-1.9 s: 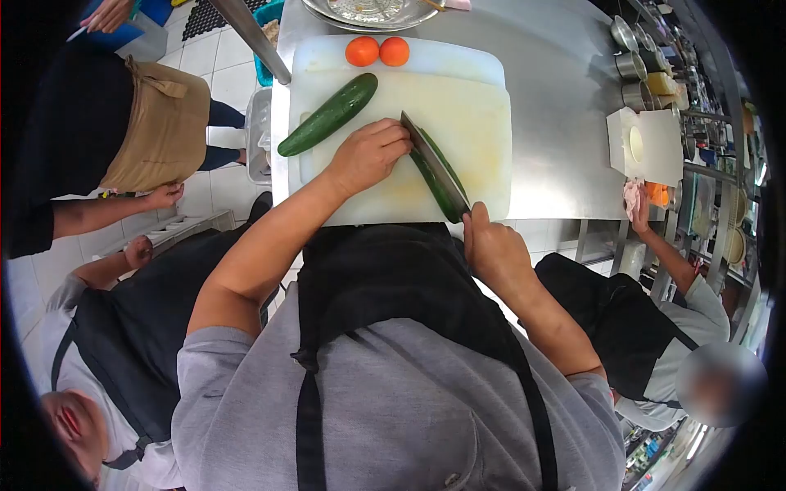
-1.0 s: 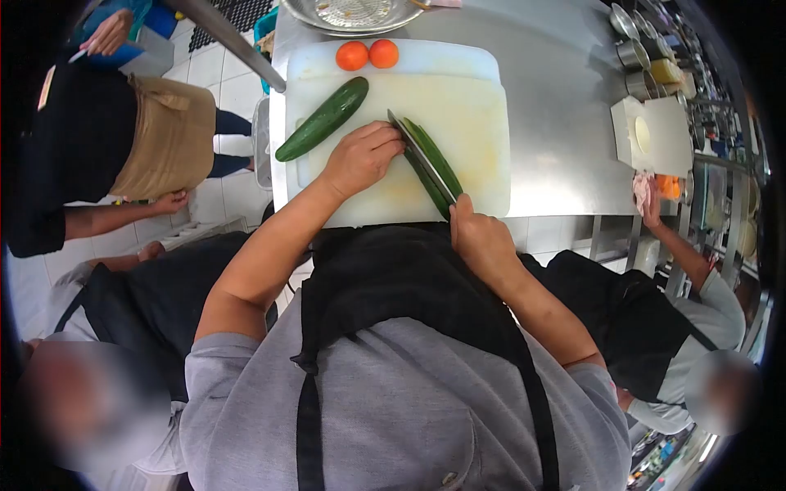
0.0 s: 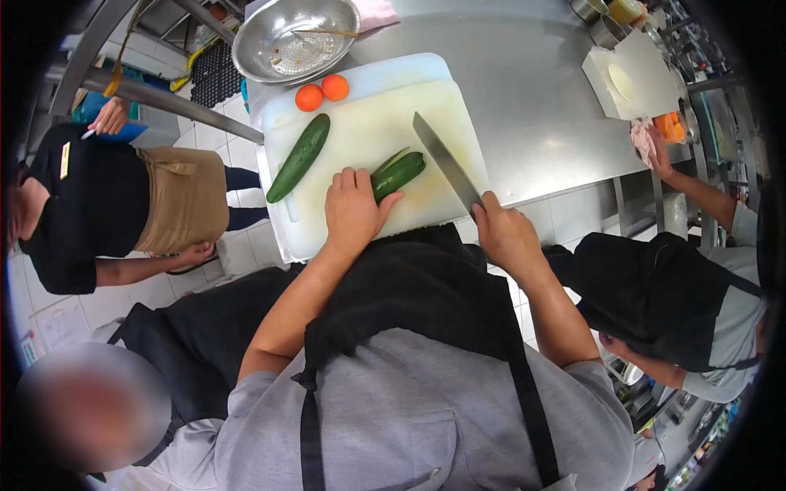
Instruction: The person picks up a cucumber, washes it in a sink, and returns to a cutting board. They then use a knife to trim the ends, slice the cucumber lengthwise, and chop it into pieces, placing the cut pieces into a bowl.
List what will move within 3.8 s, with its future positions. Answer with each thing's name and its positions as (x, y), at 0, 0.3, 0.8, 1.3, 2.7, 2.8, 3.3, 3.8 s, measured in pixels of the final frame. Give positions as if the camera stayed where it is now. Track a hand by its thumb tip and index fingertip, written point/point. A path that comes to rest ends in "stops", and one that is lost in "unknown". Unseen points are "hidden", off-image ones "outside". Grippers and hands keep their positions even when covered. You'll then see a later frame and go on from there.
steel cleaver knife: (450, 166) (441, 164) (437, 166) (433, 169) (420, 163) (422, 170) (411, 158) (405, 164)
left hand: (396, 197)/(367, 180) (405, 186)/(387, 162) (407, 178)/(393, 155) (408, 173)/(403, 156) (399, 178)/(395, 161) stops
right hand: (478, 208)/(489, 211) (471, 208)/(482, 209) (471, 212)/(483, 214) (474, 217)/(484, 214) (463, 208)/(475, 205) (465, 216)/(477, 213) (450, 198)/(460, 196) (443, 209)/(455, 209)

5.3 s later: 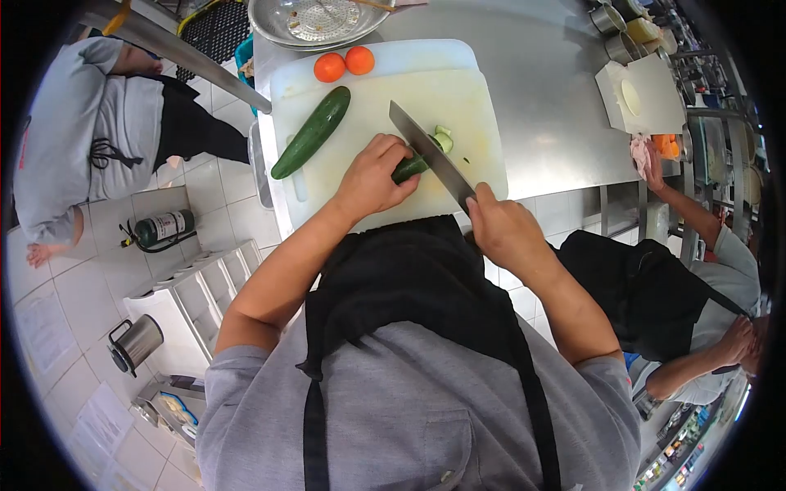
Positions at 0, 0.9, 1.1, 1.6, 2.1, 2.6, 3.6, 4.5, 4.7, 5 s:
steel cleaver knife: (435, 157) (418, 169) (420, 167) (410, 165) (458, 144) (489, 137) (470, 119) stops
small cucumber scrap: hidden hidden hidden (427, 205) (440, 202) (461, 197) hidden hidden hidden hidden
left hand: (412, 175)/(410, 159) (403, 181)/(400, 166) (400, 183)/(398, 167) (397, 185)/(393, 172) (425, 210)/(426, 200) (442, 207)/(446, 201) (274, 338)/(272, 339) (290, 264)/(291, 254) (318, 259)/(319, 248) (351, 250)/(349, 236)
right hand: (472, 204)/(484, 205) (454, 222)/(465, 221) (458, 209)/(469, 210) (453, 210)/(459, 208) (495, 198)/(507, 200) (519, 182)/(527, 185) (487, 181)/(499, 165) (384, 355)/(396, 343) (406, 362)/(417, 351) (449, 367)/(457, 357)

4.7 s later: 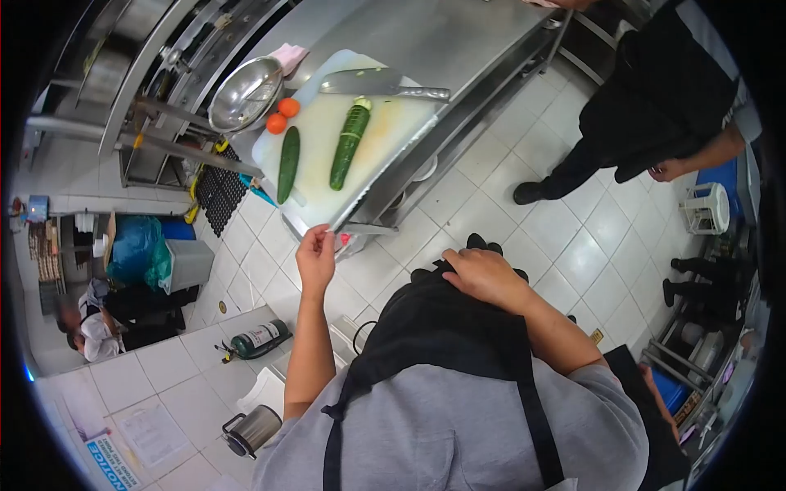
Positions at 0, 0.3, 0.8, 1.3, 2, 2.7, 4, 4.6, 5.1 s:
steel cleaver knife: (375, 83) (375, 83) (375, 83) (375, 83) (375, 83) (375, 83) (375, 83) (355, 79) (366, 109)
left hand: (330, 234)/(328, 227) (342, 206)/(337, 199) (398, 318)/(394, 308) (419, 258)/(416, 251) (461, 323)/(449, 314) (482, 364)/(474, 348) (326, 200)/(317, 193) (335, 165)/(320, 153) (339, 147)/(325, 136)
right hand: (449, 277)/(454, 260) (504, 263)/(509, 250) (542, 264)/(544, 253) (526, 308)/(533, 299) (517, 373)/(528, 369) (523, 372)/(527, 371) (406, 125)/(402, 106) (383, 99)/(375, 83) (393, 124)/(393, 111)

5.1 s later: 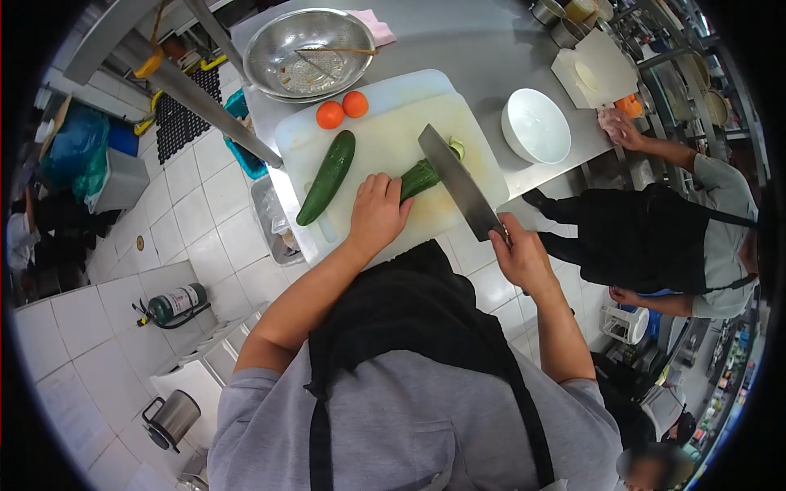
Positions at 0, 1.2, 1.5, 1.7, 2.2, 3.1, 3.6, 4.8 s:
steel cleaver knife: (462, 184) (453, 193) (436, 183) (448, 182) (431, 183) (439, 199) (434, 201) (422, 205)
cut green cucumber: (415, 180) (432, 169) (431, 169) (431, 171) (430, 171) (428, 171) stops
left hand: (409, 203)/(400, 182) (422, 186)/(425, 170) (422, 187)/(424, 171) (421, 189)/(423, 172) (416, 189)/(418, 176) (409, 195)/(408, 182) (404, 199)/(403, 187) (393, 210)/(392, 200)
right hand: (494, 235)/(498, 219) (504, 258)/(503, 241) (480, 235)/(483, 230) (492, 230)/(497, 228) (475, 231)/(477, 227) (483, 246)/(489, 243) (479, 249)/(486, 246) (469, 247)/(476, 245)

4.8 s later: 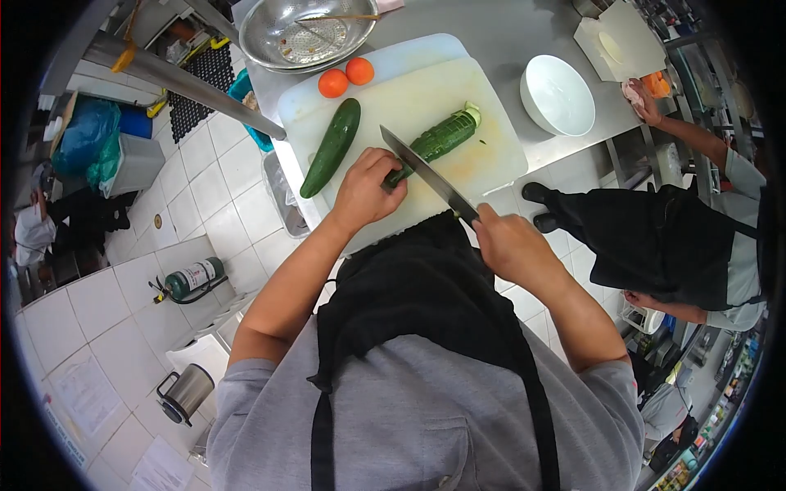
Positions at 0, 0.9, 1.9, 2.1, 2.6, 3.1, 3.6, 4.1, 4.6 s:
steel cleaver knife: (430, 176) (427, 194) (502, 194) (478, 193) (415, 206) (447, 194) (572, 144) (588, 190) (516, 218)
cut green cucumber: (434, 144) (433, 143) (430, 142) (433, 141) (436, 134) (442, 130) (538, 89) (548, 91) (548, 91)
left hand: (399, 181)/(398, 170) (391, 189)/(389, 181) (424, 173)/(419, 123) (429, 180)/(430, 129) (428, 170)/(436, 134) (456, 159)/(466, 119) (566, 106)/(571, 83) (579, 39)/(564, 42) (446, 97)/(436, 70)
right hand: (479, 224)/(487, 221) (478, 243)/(486, 240) (499, 229)/(495, 234) (467, 229)/(463, 236) (403, 223)/(400, 231) (430, 227)/(424, 230) (561, 159)/(559, 171) (588, 226)/(583, 233) (502, 254)/(495, 261)

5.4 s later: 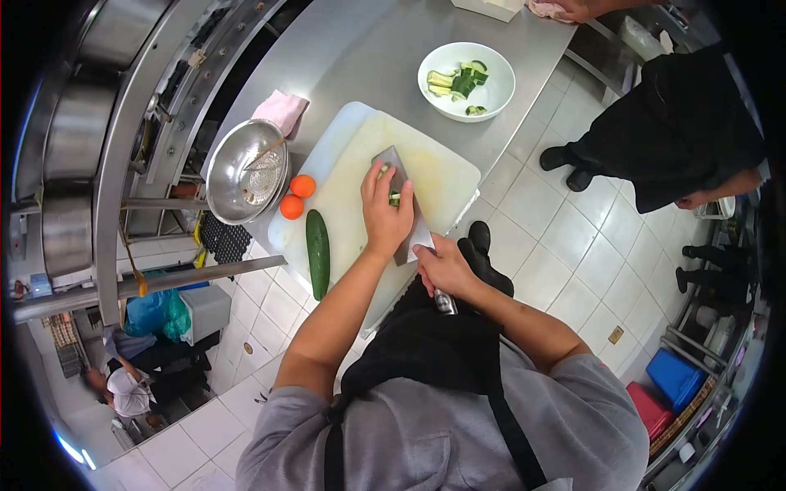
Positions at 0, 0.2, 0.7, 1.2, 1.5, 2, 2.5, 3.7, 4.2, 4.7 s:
steel cleaver knife: (410, 218) (433, 178) (514, 189) (420, 193) (411, 199) (398, 222) (374, 237) (364, 237) (360, 237) (359, 231)
whole green cucumber: (318, 253) (318, 253) (316, 252) (314, 250) (355, 246) (382, 241) (388, 242) stops
left hand: (410, 182)/(394, 167) (430, 136)/(410, 119) (431, 34)/(426, 44) (320, 260)/(298, 255) (350, 268)/(339, 247) (357, 262)/(347, 247) (369, 252)/(359, 240) stops
right hand: (416, 245)/(418, 251) (436, 210)/(438, 219) (536, 227)/(535, 236) (458, 228)/(465, 227) (451, 234)/(463, 229) (446, 247)/(451, 237) (424, 262)/(435, 257) (405, 258)/(422, 256) (405, 261)/(416, 259) (399, 254)/(411, 251)

